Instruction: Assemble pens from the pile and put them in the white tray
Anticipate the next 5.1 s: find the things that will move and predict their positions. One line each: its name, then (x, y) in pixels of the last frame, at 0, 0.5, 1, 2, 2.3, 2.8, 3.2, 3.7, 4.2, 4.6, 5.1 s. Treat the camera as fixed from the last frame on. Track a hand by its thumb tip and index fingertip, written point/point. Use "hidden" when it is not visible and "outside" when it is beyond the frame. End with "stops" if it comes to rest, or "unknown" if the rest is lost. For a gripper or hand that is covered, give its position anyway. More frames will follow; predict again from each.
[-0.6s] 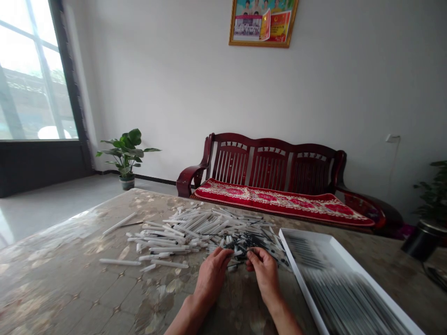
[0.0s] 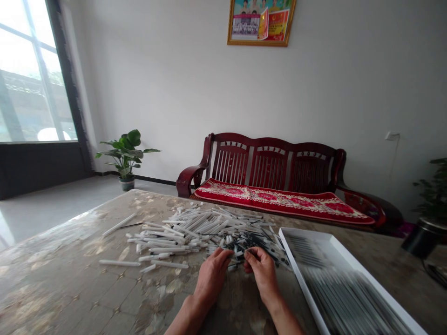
translucent white pen: (235, 254) (235, 255) (236, 256) (235, 260) (238, 262) (238, 261) (238, 261) (243, 246) (239, 248) (230, 252) (226, 250)
left hand: (228, 258)/(236, 255) (229, 258)/(236, 256) (229, 259)/(237, 256) (228, 261)/(236, 260) (230, 263)/(237, 262) (231, 264)/(238, 264) (232, 264)/(238, 264) (208, 253)/(214, 250) (209, 257)/(212, 254) (209, 237)/(207, 233) (207, 236)/(203, 240)
right hand: (245, 251)/(246, 253) (246, 252)/(246, 250) (244, 252)/(244, 251) (246, 254)/(242, 261) (244, 255)/(245, 269) (243, 256)/(244, 270) (240, 256)/(244, 275) (250, 252)/(245, 254) (246, 256)/(244, 254) (243, 257)/(239, 255) (242, 258)/(238, 256)

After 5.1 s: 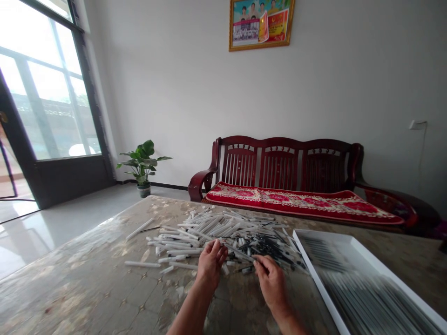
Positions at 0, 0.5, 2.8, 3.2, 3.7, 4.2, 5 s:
translucent white pen: hidden hidden hidden hidden hidden (227, 237) (224, 248)
left hand: (220, 239)/(217, 242) (228, 242)/(223, 244) (189, 241)/(196, 240) (190, 242)/(197, 241) (194, 240)/(199, 240) (212, 238)/(217, 242) (227, 245)/(227, 246)
right hand: (256, 260)/(251, 258) (256, 261)/(251, 258) (249, 260)/(243, 258) (225, 238)/(221, 231) (214, 239)/(214, 237) (242, 243)/(234, 236) (256, 261)/(250, 258)

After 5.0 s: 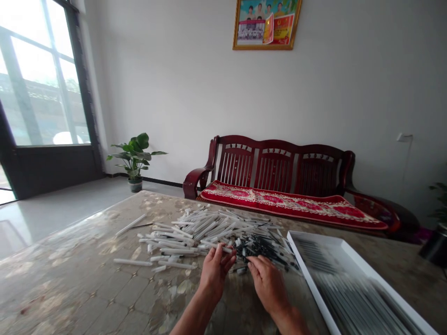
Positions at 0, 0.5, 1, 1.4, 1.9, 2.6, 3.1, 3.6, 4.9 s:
translucent white pen: (219, 248) (223, 251) (213, 249) (217, 252) (228, 256) (231, 257) (235, 258) stops
small black pen tip: hidden hidden hidden (268, 269) (255, 257) (252, 258) hidden hidden hidden
left hand: (222, 245)/(222, 245) (229, 244)/(227, 250) (221, 245)/(221, 245) (228, 250)/(226, 251) (239, 255)/(236, 254) (242, 257)/(239, 255) (246, 258)/(240, 256) (246, 258)/(242, 257) (247, 259)/(243, 260)
right hand: (251, 261)/(245, 258) (253, 263)/(246, 260) (274, 258)/(267, 254) (270, 271)/(265, 272) (255, 257)/(254, 257) (253, 257)/(251, 257) (255, 256)/(253, 267) (256, 255)/(255, 270) (254, 257)/(252, 273)

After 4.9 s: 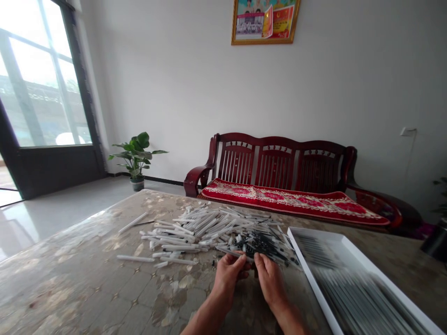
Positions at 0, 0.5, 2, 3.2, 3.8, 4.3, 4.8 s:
translucent white pen: (235, 254) (240, 253) (244, 249) (237, 252) (241, 256) (280, 242) (401, 307)
left hand: (248, 255)/(244, 256) (245, 259)/(243, 254) (218, 236)/(217, 231) (222, 242)/(220, 238) (229, 242)/(225, 237) (212, 238)/(214, 233) (206, 237)/(210, 233)
right hand: (254, 253)/(253, 268) (251, 255)/(251, 268) (254, 257)/(251, 257) (253, 262)/(249, 257) (249, 264)/(252, 274) (290, 259)/(293, 269) (423, 324)/outside

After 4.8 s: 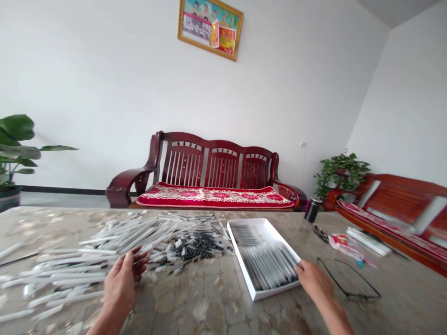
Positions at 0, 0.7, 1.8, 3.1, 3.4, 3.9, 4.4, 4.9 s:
translucent white pen: hidden hidden hidden hidden (177, 250) (185, 256) (185, 259) (184, 260)
thin pen refill: hidden hidden hidden hidden (219, 235) (208, 243) stops
left hand: (134, 253)/(140, 247) (130, 250)/(136, 251) (138, 264)/(147, 251) (154, 239)/(156, 240) (169, 256)/(171, 256) (174, 263)/(179, 262) (177, 265)/(181, 265) (175, 266)/(180, 265)
right hand: (298, 265)/(298, 273) (263, 257)/(260, 260) (191, 244)/(185, 248) (204, 250)/(201, 250) (212, 241)/(211, 242) (210, 241)/(210, 242) (205, 245)/(205, 247) (202, 247)/(200, 248)

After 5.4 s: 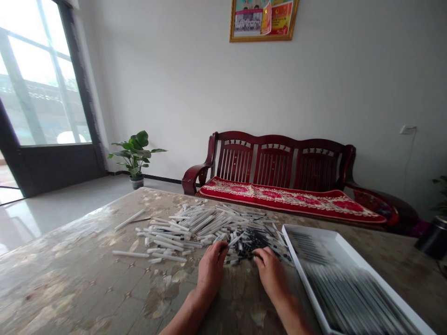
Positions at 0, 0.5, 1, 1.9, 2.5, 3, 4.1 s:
translucent white pen: (234, 242) (238, 249) (240, 250) (240, 255) (234, 244) (238, 253) (238, 254)
left hand: (226, 249)/(228, 249) (230, 253)/(233, 253) (231, 254)/(235, 252) (234, 255)/(237, 254) (228, 243)/(225, 241) (231, 245)/(229, 247) (231, 245)/(230, 250)
right hand: (257, 256)/(251, 254) (253, 252)/(251, 253) (251, 250)/(251, 248) (250, 252)/(250, 260) (251, 253)/(250, 253) (251, 252)/(250, 263) (248, 252)/(248, 264)

